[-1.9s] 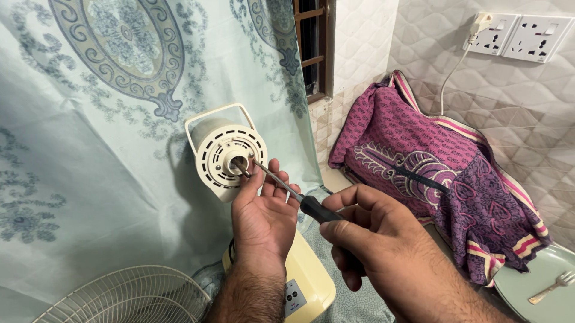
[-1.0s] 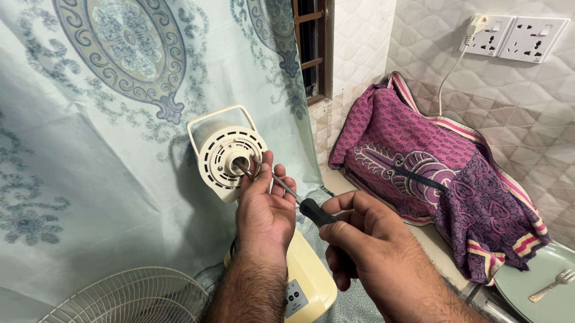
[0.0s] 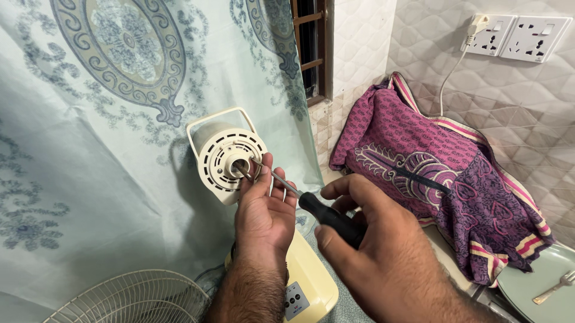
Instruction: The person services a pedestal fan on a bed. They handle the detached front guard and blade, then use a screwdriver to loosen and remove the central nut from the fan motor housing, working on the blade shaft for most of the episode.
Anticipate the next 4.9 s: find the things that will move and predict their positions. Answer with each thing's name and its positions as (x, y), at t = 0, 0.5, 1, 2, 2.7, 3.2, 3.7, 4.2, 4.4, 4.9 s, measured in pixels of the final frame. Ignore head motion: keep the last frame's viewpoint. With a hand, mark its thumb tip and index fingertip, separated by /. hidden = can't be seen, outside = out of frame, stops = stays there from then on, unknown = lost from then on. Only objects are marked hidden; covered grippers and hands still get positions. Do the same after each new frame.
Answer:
right hand: (323, 234)/(328, 200) (313, 228)/(321, 194) (320, 229)/(320, 201) (318, 234)/(315, 204) (323, 243)/(314, 200) (310, 240)/(318, 199) (323, 246)/(316, 197) (318, 249)/(323, 208) (328, 250)/(328, 206) (323, 251)/(321, 202)

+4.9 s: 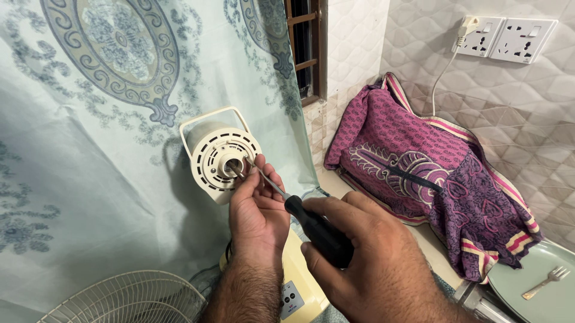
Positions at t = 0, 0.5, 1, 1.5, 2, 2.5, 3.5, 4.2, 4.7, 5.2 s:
black-handled screwdriver: (294, 205) (292, 203) (295, 204) (294, 206) (303, 222) (327, 240) (372, 226) (368, 232) (373, 244) (370, 245)
small metal screw: (246, 159) (247, 156) (247, 157) (247, 157) (250, 161) (254, 167) (355, 245) (356, 251) (368, 261) (363, 261)
thin metal pin: hidden (264, 183) hidden hidden hidden hidden (349, 262) (348, 279) (312, 288) (297, 288)
left hand: (254, 170)/(253, 160) (251, 168)/(251, 160) (254, 168)/(252, 157) (252, 170)/(253, 157) (247, 170)/(251, 164) (253, 169)/(258, 169) (348, 247)/(344, 243) (342, 258)/(345, 261) (301, 270)/(305, 274) (285, 269)/(293, 273)
right hand: (310, 255)/(309, 208) (307, 254)/(294, 206) (303, 242)/(303, 204) (307, 263)/(296, 218) (317, 276)/(313, 227) (350, 290)/(346, 251) (359, 245)/(358, 249) (358, 252)/(359, 253) (370, 262)/(370, 262) (368, 263)/(369, 261)

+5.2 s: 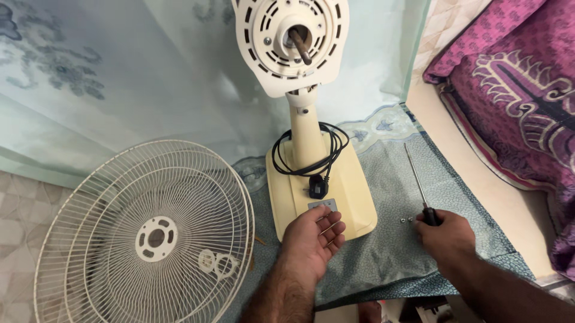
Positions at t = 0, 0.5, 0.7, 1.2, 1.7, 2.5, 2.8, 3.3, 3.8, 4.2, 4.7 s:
black-handled screwdriver: (427, 207) (401, 186) (379, 169) (292, 151) (260, 158) (261, 135) (257, 125) (255, 103) (271, 110) (269, 110) (284, 108)
thin metal pin: (329, 228) (313, 202) (287, 176) hidden hidden hidden hidden hidden hidden hidden hidden
left hand: (323, 208)/(330, 212) (306, 179)/(314, 182) (277, 155)/(284, 154) (194, 70)/(187, 48) (257, 57)/(213, 19) (275, 44)/(243, 40) (275, 42)/(237, 39) (277, 40)/(240, 35) (251, 55)/(235, 22) (254, 71)/(262, 69) (268, 68)/(285, 112)
right hand: (414, 224)/(417, 221) (382, 198)/(379, 203) (361, 186)/(352, 186) (272, 186)/(258, 178) (258, 189)/(248, 181) (251, 158)/(260, 101) (247, 143)/(259, 96) (269, 90)/(255, 86) (291, 122)/(282, 120) (260, 129)/(243, 112) (316, 83)/(274, 141)

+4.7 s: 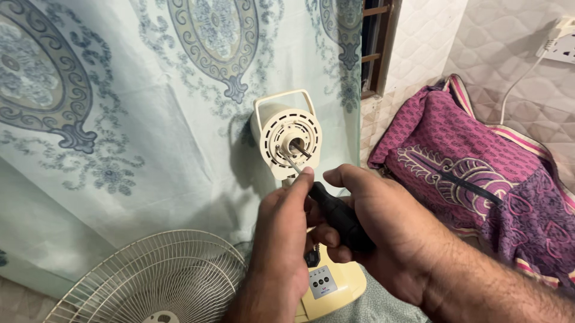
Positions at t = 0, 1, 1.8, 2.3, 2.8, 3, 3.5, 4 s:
left hand: (307, 173)/(314, 194) (300, 174)/(310, 203) (295, 185)/(325, 202) (299, 185)/(324, 202) (303, 183)/(334, 198) (299, 191)/(322, 198) (307, 201)/(329, 190) (291, 177)/(319, 189)
right hand: (335, 178)/(315, 208) (348, 192)/(317, 216) (360, 196)/(328, 202) (342, 203)/(340, 206) (360, 195)/(331, 213) (369, 200)/(324, 204) (360, 200)/(333, 207) (355, 193)/(341, 202)

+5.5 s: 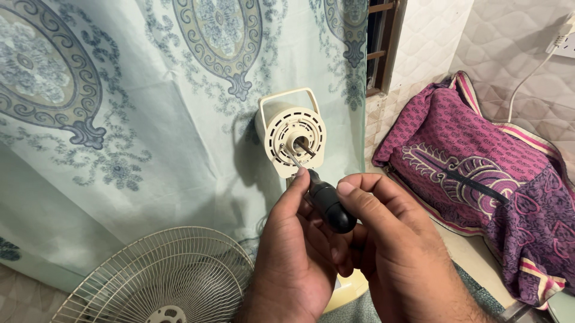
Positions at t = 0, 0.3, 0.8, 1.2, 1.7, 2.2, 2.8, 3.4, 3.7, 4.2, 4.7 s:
black-handled screwdriver: (314, 182) (314, 185) (315, 183) (319, 186) (315, 185) (316, 183) (314, 173) (311, 177) (307, 176) (301, 181) (307, 171)
left hand: (299, 173)/(321, 202) (295, 177)/(330, 192) (296, 180)/(335, 183) (301, 178)/(321, 195) (300, 187)/(338, 184) (297, 174)/(323, 192) (298, 183)/(322, 199) (294, 174)/(316, 200) (292, 179)/(311, 194) (286, 181)/(308, 199) (292, 162)/(313, 185)
right hand: (350, 192)/(338, 195) (358, 190)/(335, 199) (354, 191)/(333, 194) (348, 199)/(340, 201) (358, 194)/(325, 194) (330, 211)/(341, 190) (352, 181)/(330, 183) (361, 169)/(323, 184) (346, 177)/(317, 179) (330, 192)/(321, 182) (343, 172)/(324, 178)

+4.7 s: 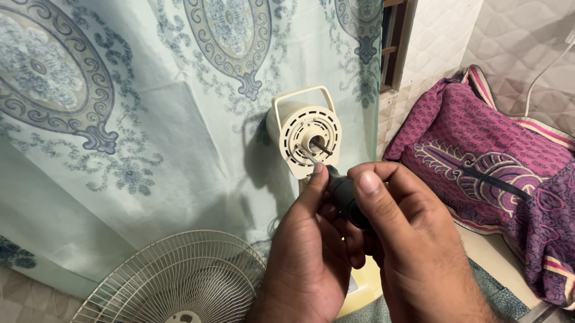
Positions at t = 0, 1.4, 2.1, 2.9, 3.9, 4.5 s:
black-handled screwdriver: (332, 178) (342, 183) (342, 184) (341, 183) (342, 189) (339, 185)
left hand: (316, 169)/(338, 192) (324, 181)/(358, 196) (323, 183)/(357, 203) (334, 193)/(360, 203) (332, 181)/(371, 176) (329, 195)/(359, 207)
right hand: (373, 179)/(350, 184) (411, 173)/(363, 188) (379, 202)/(369, 190) (377, 212)/(372, 191) (402, 199)/(377, 199) (388, 208)/(366, 194)

